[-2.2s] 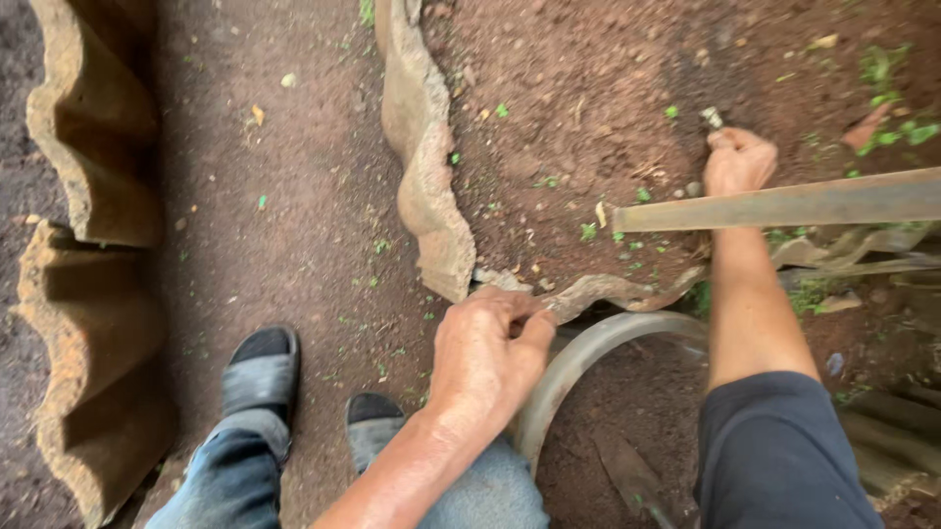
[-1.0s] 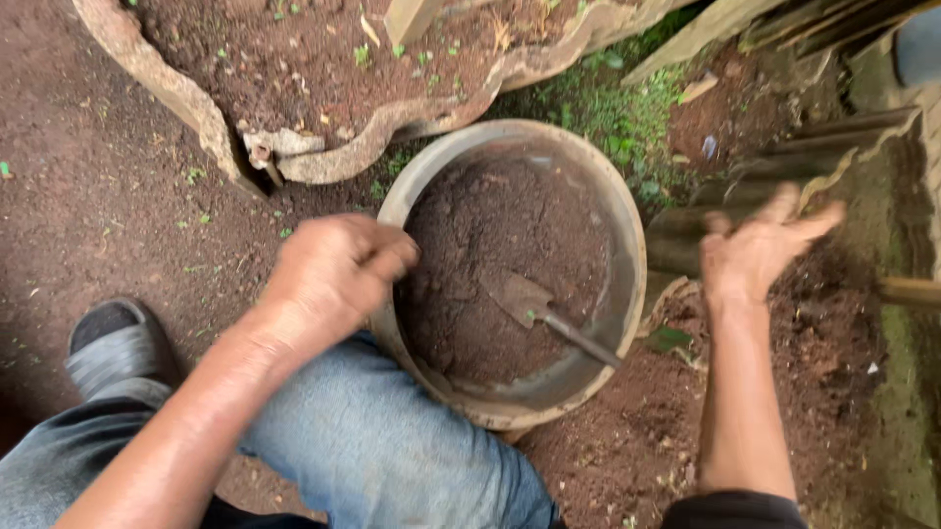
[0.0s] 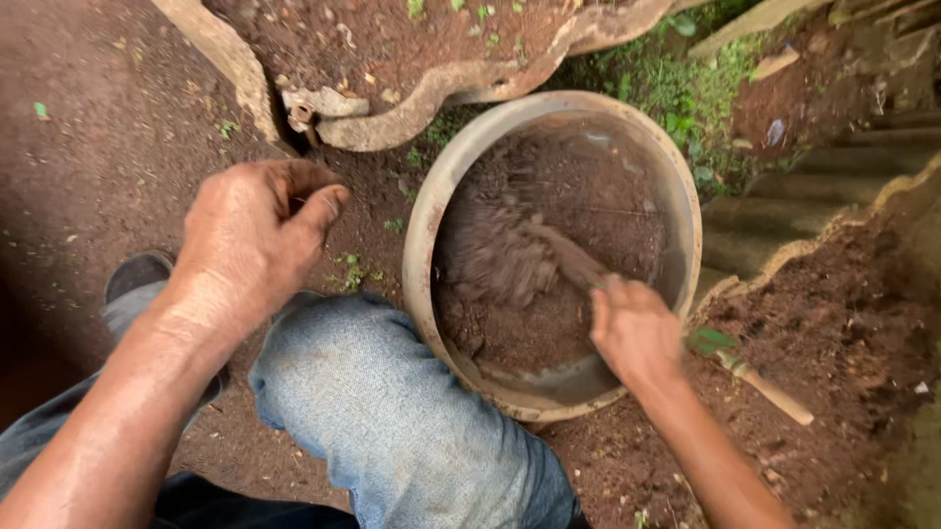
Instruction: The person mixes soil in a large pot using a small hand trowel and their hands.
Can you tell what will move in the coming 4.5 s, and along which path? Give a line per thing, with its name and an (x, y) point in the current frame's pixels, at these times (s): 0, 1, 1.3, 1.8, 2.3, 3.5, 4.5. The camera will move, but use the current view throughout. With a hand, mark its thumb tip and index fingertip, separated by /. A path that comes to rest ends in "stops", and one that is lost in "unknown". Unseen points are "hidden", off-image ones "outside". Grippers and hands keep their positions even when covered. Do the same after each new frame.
metal hand trowel with dark handle: (591, 279) (580, 320) (580, 320) (593, 336) (622, 299) (636, 323) (660, 265)
left hand: (336, 198)/(331, 186) (331, 205)/(329, 196) (337, 190)/(336, 183) (357, 195)/(353, 186) (344, 197)/(341, 186) (316, 208)/(317, 188) (309, 201)/(303, 185)
right hand: (607, 292)/(619, 284) (610, 214)/(615, 201) (717, 217)/(724, 217) (602, 355)/(612, 336) (636, 319)/(639, 325) (642, 344)/(644, 352) (662, 290)/(671, 297)

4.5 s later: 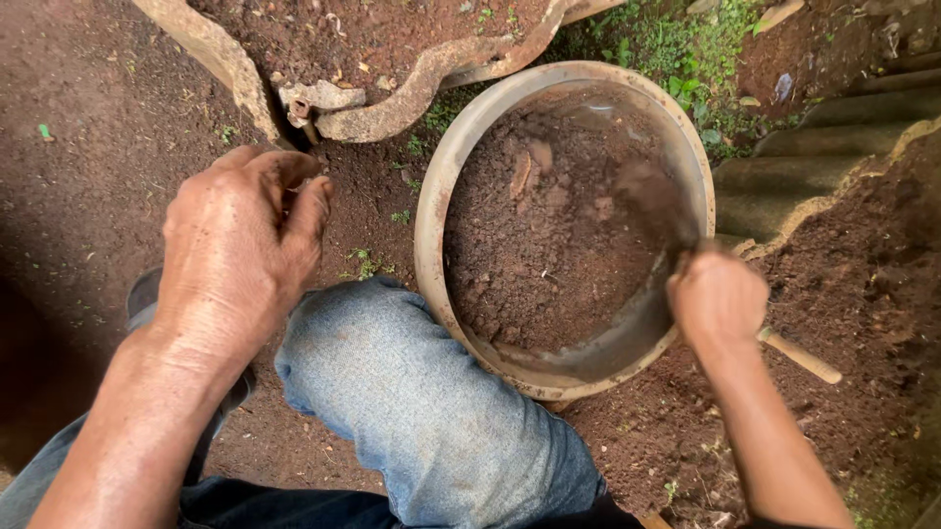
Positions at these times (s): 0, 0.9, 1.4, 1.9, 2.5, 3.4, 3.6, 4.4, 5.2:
metal hand trowel with dark handle: (676, 232) (563, 272) (563, 272) (565, 273) (699, 299) (613, 288) (655, 295) (594, 290) (595, 276)
small brown bark-like chunk: (522, 173) (556, 193) (614, 231) hidden hidden hidden hidden hidden hidden
left hand: (320, 193)/(313, 179) (333, 179)/(319, 164) (346, 177)/(337, 159) (337, 183)/(326, 162) (329, 185)/(320, 170) (329, 183)/(325, 164) (327, 178)/(326, 157) (299, 193)/(289, 172) (326, 176)/(316, 154)
right hand: (680, 257)/(689, 264) (559, 204)/(550, 200) (617, 237)/(610, 231) (555, 295)/(562, 299) (748, 327)/(733, 313) (615, 307)/(611, 323) (657, 326)/(655, 336) (605, 297)/(605, 323) (602, 298)/(595, 325)

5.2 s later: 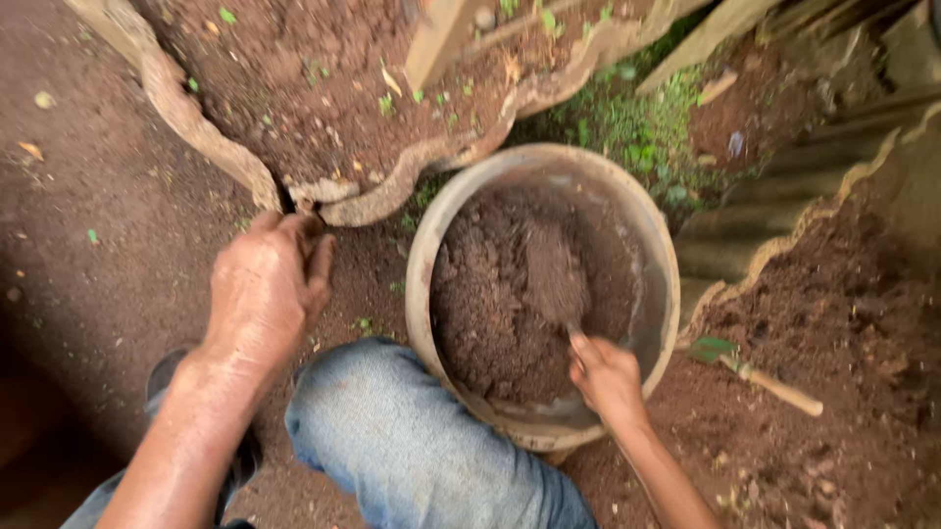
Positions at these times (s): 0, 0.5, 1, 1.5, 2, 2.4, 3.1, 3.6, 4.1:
metal hand trowel with dark handle: (569, 319) (613, 181) (574, 269) (545, 336) (625, 257) (614, 318) (553, 316) (514, 294) hidden
left hand: (320, 251)/(312, 234) (282, 246)/(268, 229) (338, 250)/(328, 232) (332, 232)/(316, 226) (312, 240)/(303, 230) (307, 230)/(294, 226) (325, 254)/(308, 245) (308, 271)/(295, 252) (315, 262)/(309, 237)
right hand: (578, 339)/(575, 364) (631, 202)/(629, 234) (503, 333)/(509, 351) (549, 345)/(555, 365) (643, 258)/(654, 282) (632, 328)/(637, 344) (551, 330)/(563, 349) (526, 290)/(527, 310) unknown

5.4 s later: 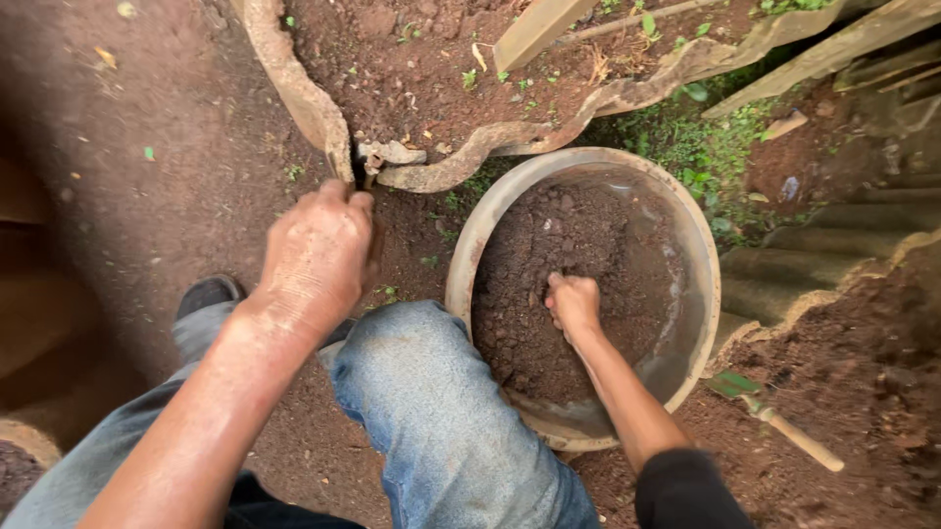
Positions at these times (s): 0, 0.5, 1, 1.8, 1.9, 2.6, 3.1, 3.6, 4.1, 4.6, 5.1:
metal hand trowel with dark handle: hidden (610, 348) (698, 134) hidden hidden (672, 256) (674, 355) (566, 323) (636, 356) (559, 353) (610, 259)
left hand: (364, 239)/(359, 207) (367, 256)/(366, 207) (336, 261)/(336, 225) (347, 251)/(340, 220) (337, 267)/(337, 219) (336, 248)/(334, 209) (343, 254)/(333, 213) (321, 230)/(308, 220) (332, 233)/(315, 223) (316, 237)/(301, 229) (332, 211)/(325, 194)
right hand: (552, 275)/(553, 297) (614, 357)/(617, 389) (708, 146)/(697, 163) (520, 315)/(520, 324) (525, 326)/(526, 337) (685, 263)/(697, 291) (685, 367)/(685, 369) (582, 325)/(587, 340) (644, 380)/(649, 387) (558, 367)/(570, 384) (532, 340)/(538, 354)

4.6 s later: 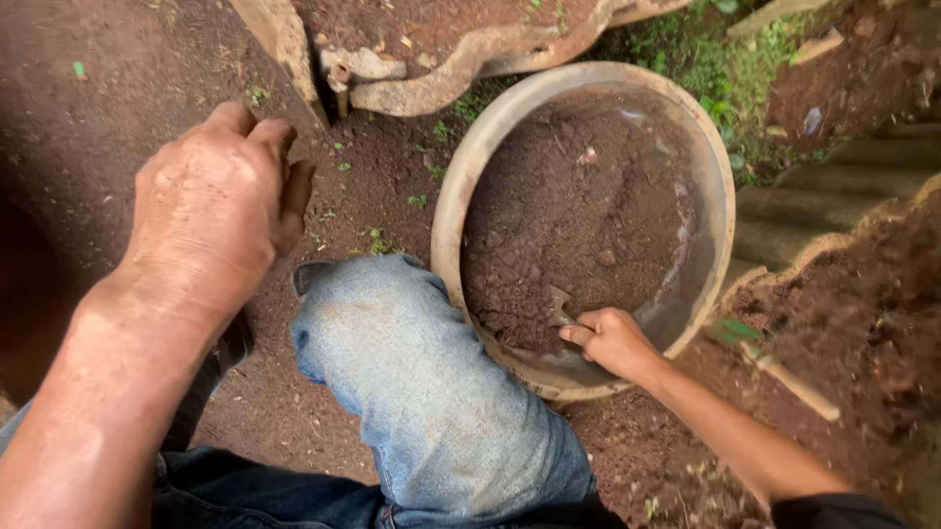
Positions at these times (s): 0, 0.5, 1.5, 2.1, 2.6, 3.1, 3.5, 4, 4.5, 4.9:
metal hand trowel with dark handle: (563, 314) (629, 214) outside (648, 299) (607, 293) (564, 286) (654, 315) (747, 179) (598, 208) (629, 266)
left hand: (296, 176)/(279, 166) (314, 146)/(306, 124) (316, 181)/(301, 131) (342, 184)/(326, 123) (298, 198)/(289, 148) (338, 179)/(330, 141) (315, 185)/(313, 133) (317, 184)/(300, 130) (317, 181)/(308, 138) (303, 179)/(289, 161)
right hand: (560, 329)/(572, 346) (534, 300)/(539, 314) outside (653, 310)/(662, 330) (560, 253)/(565, 261) (563, 294)/(561, 308) (665, 306)/(665, 328) (749, 205)/(744, 210) (614, 223)/(628, 231) (702, 248)/(701, 242)

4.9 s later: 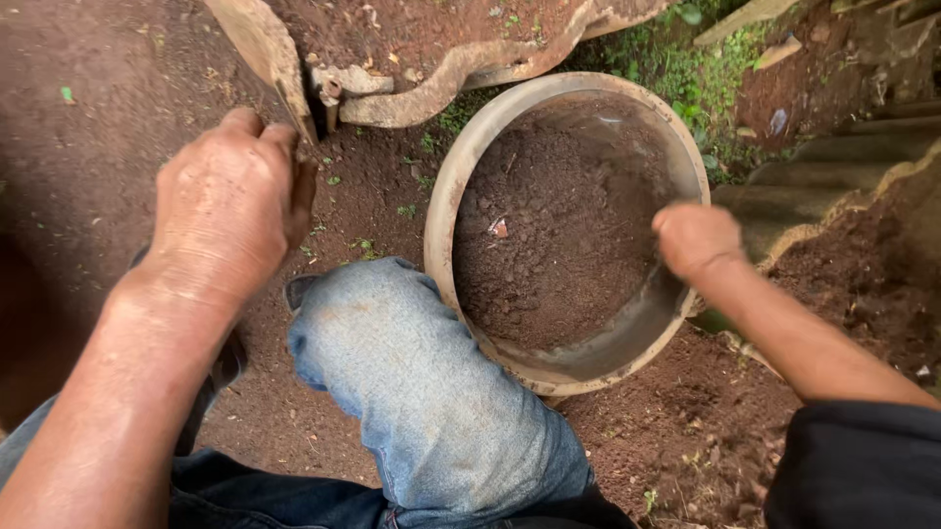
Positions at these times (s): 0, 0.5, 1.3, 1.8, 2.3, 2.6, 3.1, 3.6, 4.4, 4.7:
metal hand trowel with dark handle: (612, 247) (653, 315) (582, 341) (582, 341) (582, 341) (582, 341) (582, 341) (617, 330) (548, 279) (616, 323)
left hand: (297, 177)/(282, 160) (304, 164)/(286, 148) (323, 177)/(309, 126) (315, 183)/(296, 132) (315, 189)/(298, 140) (308, 181)/(295, 135) (351, 171)/(339, 133) (330, 153)/(316, 132) (320, 144)/(306, 121) (322, 174)/(310, 114)
right hand: (679, 225)/(678, 220) (658, 327)/(664, 331) (684, 183)/(671, 182) (502, 256)/(500, 242) (561, 170)/(562, 160) (526, 168)/(519, 165) (640, 178)/(637, 175) (593, 326)/(605, 313) (550, 279)/(547, 290) (610, 325)/(617, 337)

